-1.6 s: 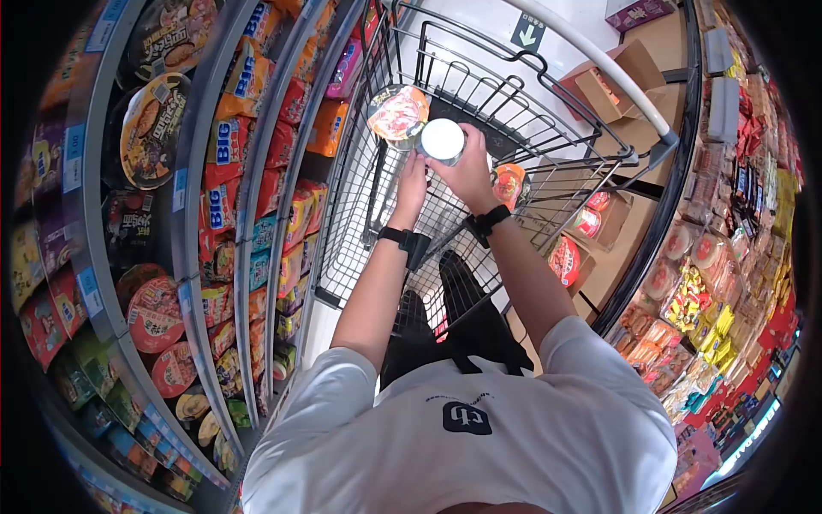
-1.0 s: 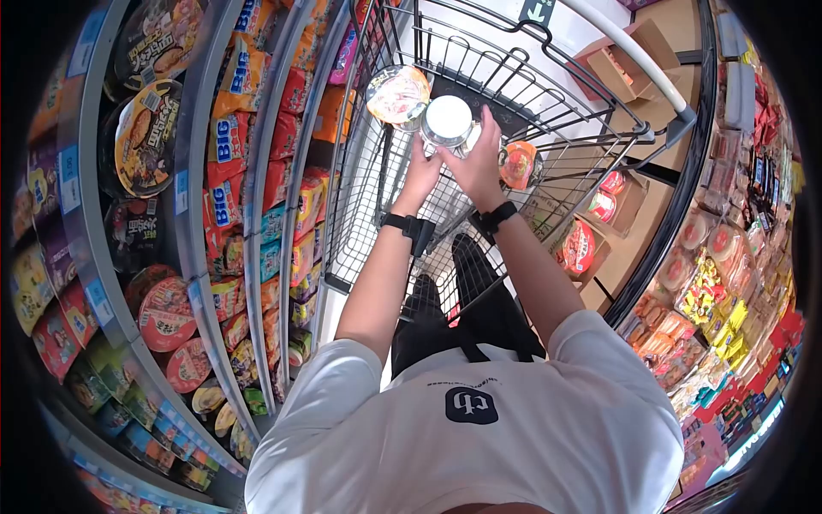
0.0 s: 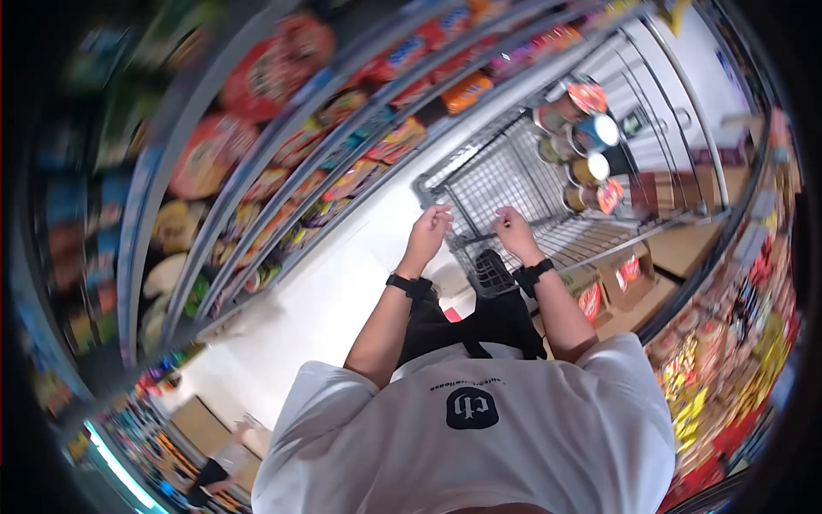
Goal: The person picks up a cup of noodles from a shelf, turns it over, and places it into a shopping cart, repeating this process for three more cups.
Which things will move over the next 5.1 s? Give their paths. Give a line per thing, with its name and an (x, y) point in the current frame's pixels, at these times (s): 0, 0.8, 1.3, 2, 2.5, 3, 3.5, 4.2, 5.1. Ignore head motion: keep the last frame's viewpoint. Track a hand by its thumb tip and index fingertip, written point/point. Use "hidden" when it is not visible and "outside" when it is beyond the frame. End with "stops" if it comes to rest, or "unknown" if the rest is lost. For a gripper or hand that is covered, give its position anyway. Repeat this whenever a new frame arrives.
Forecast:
blue and black noodle cup with white base: hidden (95, 264) (95, 264) (95, 264) (94, 264) (95, 265) (89, 275) (92, 306) (168, 347)
left hand: (442, 218)/(448, 209) (266, 345)/(269, 339) (127, 309)/(119, 298) (101, 285)/(96, 281) (109, 292)/(101, 290) (105, 287)/(85, 301) (97, 287)/(79, 310) (86, 320)/(84, 345) (188, 374)/(145, 349)
right hand: (496, 222)/(498, 212) (269, 276)/(264, 263) (108, 289)/(96, 266) (105, 303)/(85, 274) (104, 308)/(102, 286) (104, 294)/(94, 265) (102, 308)/(86, 282) (108, 312)/(90, 294) (153, 392)/(122, 343)

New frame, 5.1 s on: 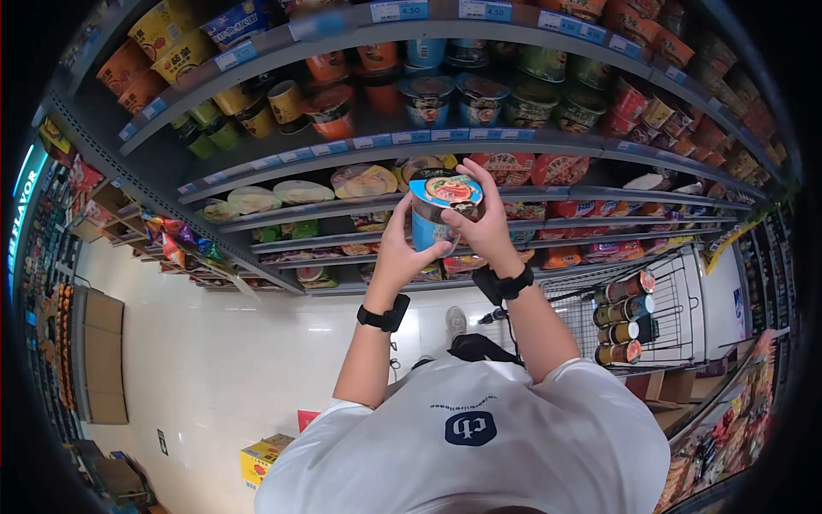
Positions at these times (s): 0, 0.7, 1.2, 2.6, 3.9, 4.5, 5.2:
blue and black noodle cup with white base: (443, 212) (527, 250) (586, 287) (605, 325) (635, 313) (642, 324) (638, 333)
left hand: (448, 244)/(409, 189) (531, 265)/(497, 227) (578, 299)/(556, 267) (607, 326)/(585, 300) (633, 288)/(630, 282) (620, 347)/(640, 291) (624, 348)/(652, 301)
right hand: (445, 211)/(466, 163) (540, 257)/(548, 232) (605, 305)/(590, 278) (624, 335)/(628, 303) (644, 325)/(651, 309) (622, 341)/(666, 321) (616, 342)/(660, 330)

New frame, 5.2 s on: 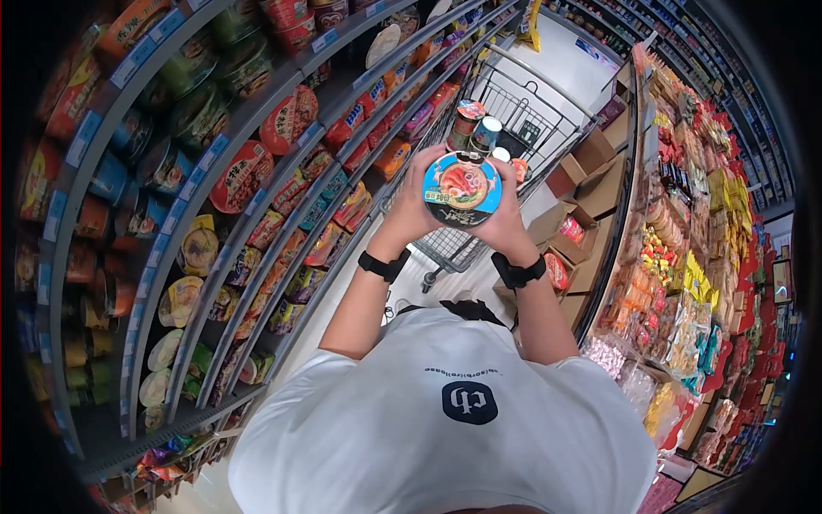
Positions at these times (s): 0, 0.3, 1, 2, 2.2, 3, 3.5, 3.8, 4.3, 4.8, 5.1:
blue and black noodle cup with white base: (461, 191) (452, 181) (457, 185) (501, 149) (527, 126) (544, 119) (534, 116) (526, 118) (523, 119) (515, 118) (515, 118)
left hand: (465, 214)/(443, 150) (460, 219)/(427, 150) (437, 178)/(441, 168) (462, 137)/(485, 173) (485, 120)/(498, 159) (519, 169)/(504, 150) (512, 153)/(504, 135) (510, 155)/(500, 139) (507, 158)/(498, 147) (500, 164)/(487, 154) (455, 187)/(452, 187)
right hand: (450, 219)/(485, 165) (450, 229)/(478, 163) (470, 186)/(486, 172) (515, 153)/(500, 147) (531, 140)/(512, 134) (530, 146)/(531, 139) (513, 148)/(531, 133) (508, 149)/(524, 134) (508, 148)/(524, 133) (515, 154)/(536, 140) (508, 181)/(508, 170)

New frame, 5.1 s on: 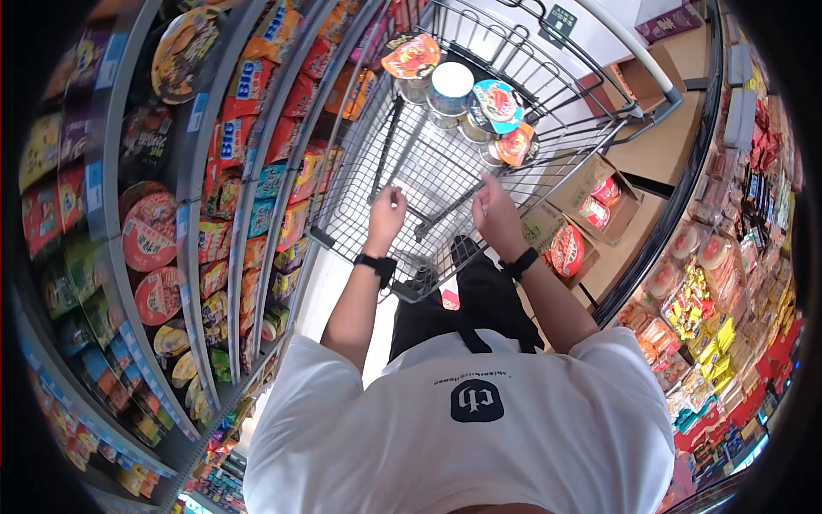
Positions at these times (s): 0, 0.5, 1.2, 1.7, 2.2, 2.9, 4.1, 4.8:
left hand: (401, 193)/(399, 189) (334, 305)/(332, 299) (353, 368)/(357, 365) (350, 370)/(354, 367) (321, 351)/(323, 347) (197, 356)/(197, 349) (114, 346)/(113, 345) (115, 356)/(106, 358)
right hand: (476, 203)/(481, 177) (390, 283)/(398, 262) (398, 254)/(405, 246) (430, 214)/(438, 206) (441, 199)/(448, 196) (183, 230)/(182, 223) (107, 343)/(82, 315) (101, 343)/(80, 319)

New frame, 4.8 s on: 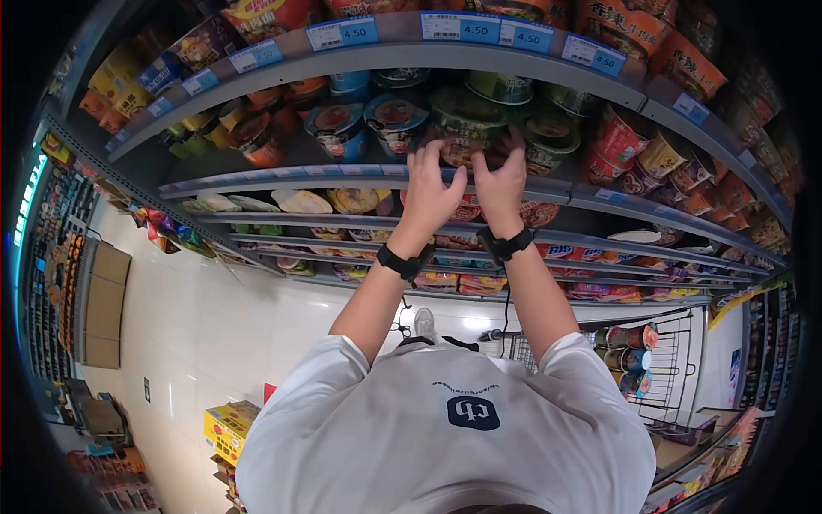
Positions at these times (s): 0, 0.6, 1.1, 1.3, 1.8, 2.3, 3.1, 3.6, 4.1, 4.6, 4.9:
green noodle bowl: (467, 126) (467, 138) (464, 161) (470, 173) (484, 233) (467, 256) (439, 341) (458, 361) (525, 385) (570, 413) (572, 420)
left hand: (462, 171)/(447, 143) (474, 176)/(446, 137) (486, 196)/(424, 144) (482, 208)/(426, 154) (493, 270)/(461, 221) (465, 297)/(437, 249) (396, 366)/(400, 326) (435, 390)/(429, 338) (511, 426)/(503, 369) (564, 455)/(561, 406) (569, 460)/(568, 417)
right hand: (474, 148)/(511, 126) (493, 141)/(514, 127) (494, 180)/(526, 146) (502, 197)/(532, 161) (521, 270)/(540, 226) (478, 308)/(509, 259) (437, 390)/(473, 352) (445, 413)/(501, 378) (519, 444)/(565, 408) (575, 472)/(606, 429) (594, 467)/(604, 430)

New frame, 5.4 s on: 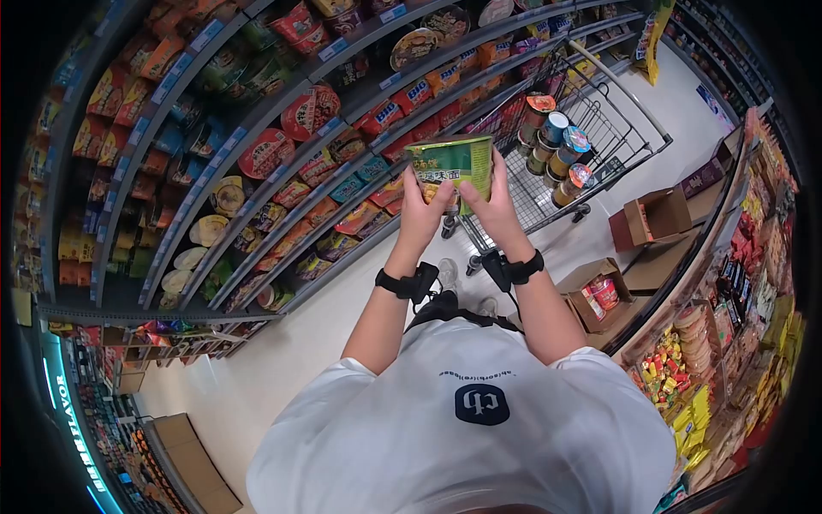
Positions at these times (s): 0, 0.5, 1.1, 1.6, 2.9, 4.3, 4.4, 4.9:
green noodle bowl: (451, 172) (479, 126) (483, 111) (502, 126) (515, 151) stops
left hand: (447, 181)/(426, 158) (450, 125)/(461, 119) (476, 125)/(470, 94) (488, 118)/(495, 118) (513, 142)/(511, 147) (502, 159)/(500, 159) (502, 159)/(501, 159) (500, 153)/(498, 153)
right hand: (463, 183)/(485, 145) (489, 153)/(521, 117) (513, 125)/(524, 122) (511, 125)/(526, 116) (520, 153)/(518, 156) (515, 160)/(514, 167) (514, 162)/(514, 168) (517, 155)/(519, 161)

